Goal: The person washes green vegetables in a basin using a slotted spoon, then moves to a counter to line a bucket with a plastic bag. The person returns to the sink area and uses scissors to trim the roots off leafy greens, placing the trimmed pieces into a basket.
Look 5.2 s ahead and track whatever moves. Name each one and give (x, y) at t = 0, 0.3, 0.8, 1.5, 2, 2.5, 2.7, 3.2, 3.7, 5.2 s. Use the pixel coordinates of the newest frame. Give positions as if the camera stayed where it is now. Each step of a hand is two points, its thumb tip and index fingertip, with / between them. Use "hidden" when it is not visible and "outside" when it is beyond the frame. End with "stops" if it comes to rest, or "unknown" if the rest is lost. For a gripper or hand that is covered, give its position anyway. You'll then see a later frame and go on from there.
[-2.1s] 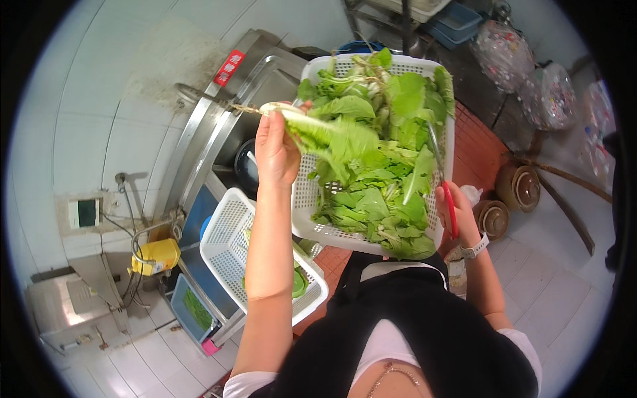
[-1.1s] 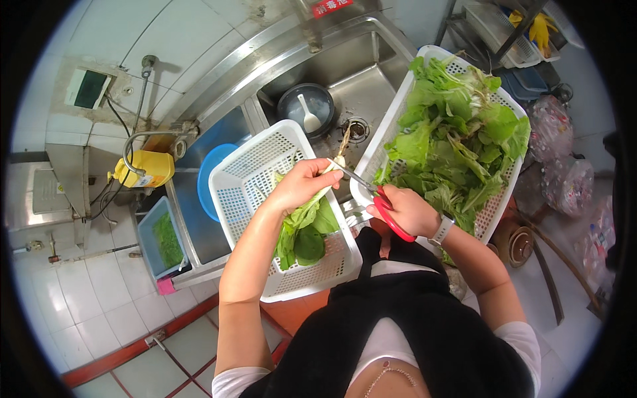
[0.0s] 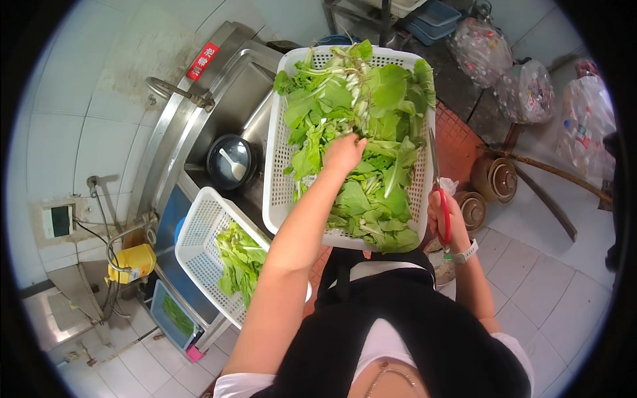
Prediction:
red-handled scissors: (439, 189) (434, 188) (324, 200) (292, 216) (418, 188) (435, 180) (420, 173) (393, 185) (327, 210) (433, 177)
slender pale leafy green: hidden (354, 168) (268, 219) (231, 261) hidden hidden hidden hidden hidden hidden
leafy green with thick white stem: hidden hidden hidden hidden hidden (345, 141) (340, 156) (322, 175) (251, 221) hidden
left hand: (365, 142)/(356, 137) (339, 158)/(336, 157) (271, 204)/(251, 176) (227, 251)/(219, 232) (350, 142)/(342, 138) (328, 139)/(314, 120) (301, 142)/(301, 132) (302, 150)/(303, 144) (278, 208)/(266, 187) (366, 150)/(364, 142)
right hand: (433, 191)/(432, 204) (425, 195)/(425, 206) (320, 222)/(335, 203) (289, 230)/(307, 226) (409, 194)/(409, 205) (430, 187)/(428, 198) (414, 181)/(412, 190) (385, 198)/(392, 202) (321, 231)/(332, 214) (429, 179)/(425, 196)

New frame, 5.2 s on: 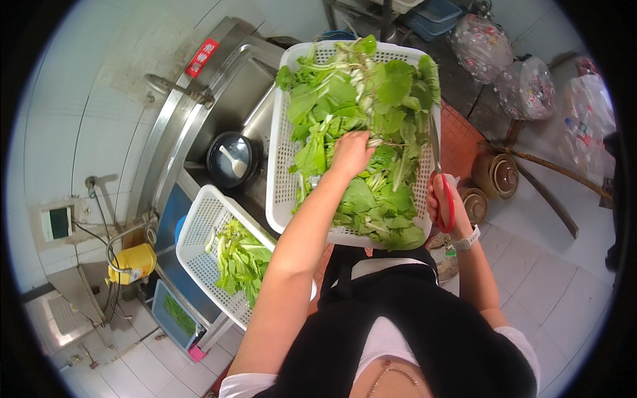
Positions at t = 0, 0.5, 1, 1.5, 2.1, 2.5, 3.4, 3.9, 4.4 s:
red-handled scissors: (439, 174) (383, 173) (290, 206) (307, 210) (439, 180) (434, 177) (393, 184) (446, 190) (434, 181)
leafy green with long root: (366, 149) (310, 158) (247, 229) (238, 246) hidden hidden hidden hidden hidden
small leafy green sprig: hidden hidden hidden hidden (325, 134) (321, 153) hidden hidden hidden
leafy green with white stem: hidden hidden hidden hidden hidden hidden hidden (354, 93) (337, 107)
left hand: (370, 146)/(368, 139) (302, 138)/(302, 122) (252, 199)/(246, 183) (223, 232)/(218, 222) (329, 125)/(324, 119) (324, 134)/(324, 135) (234, 185)/(228, 174) (358, 98)/(352, 88) (330, 96)/(320, 81)
right hand: (435, 176)/(431, 192) (373, 195)/(387, 179) (285, 226)/(305, 212) (299, 221)/(318, 222) (432, 185)/(431, 196) (429, 182)/(429, 194) (386, 193)/(392, 201) (439, 196)/(441, 209) (427, 188)/(430, 200)

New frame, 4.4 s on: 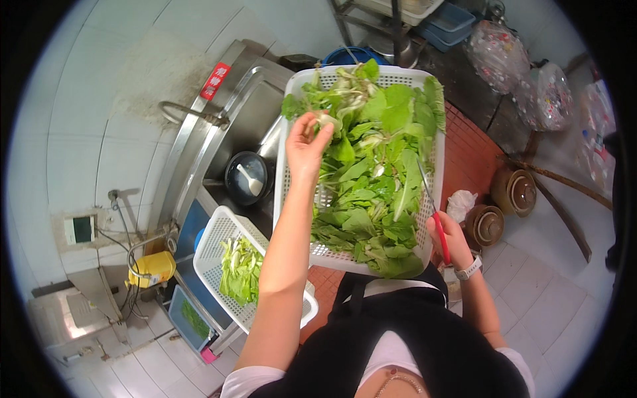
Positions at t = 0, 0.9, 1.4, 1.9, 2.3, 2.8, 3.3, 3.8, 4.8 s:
red-handled scissors: (435, 212) (300, 238) (284, 238) (315, 234) (395, 204) (444, 211) (344, 200) (288, 232) (264, 224)
leafy green with white stem: (336, 139) (245, 257) (243, 259) (219, 285) hidden hidden hidden hidden hidden
large leafy green with root: hidden hidden hidden hidden hidden (367, 146) (275, 231) (250, 268) (254, 277)
left hand: (329, 128)/(319, 114) (247, 242)/(263, 235) (241, 236)/(255, 235) (216, 271)/(220, 265) (288, 206)/(281, 190) (371, 146)/(363, 137) (276, 193)/(256, 184) (249, 234)/(248, 218) (269, 246)/(267, 234)
right hand: (427, 219)/(430, 231) (298, 256)/(307, 246) (278, 254)/(304, 249) (311, 239)/(323, 248) (392, 206)/(390, 223) (438, 216)/(434, 228) (337, 231)/(356, 202) (287, 259)/(303, 235) (263, 248)/(264, 229)

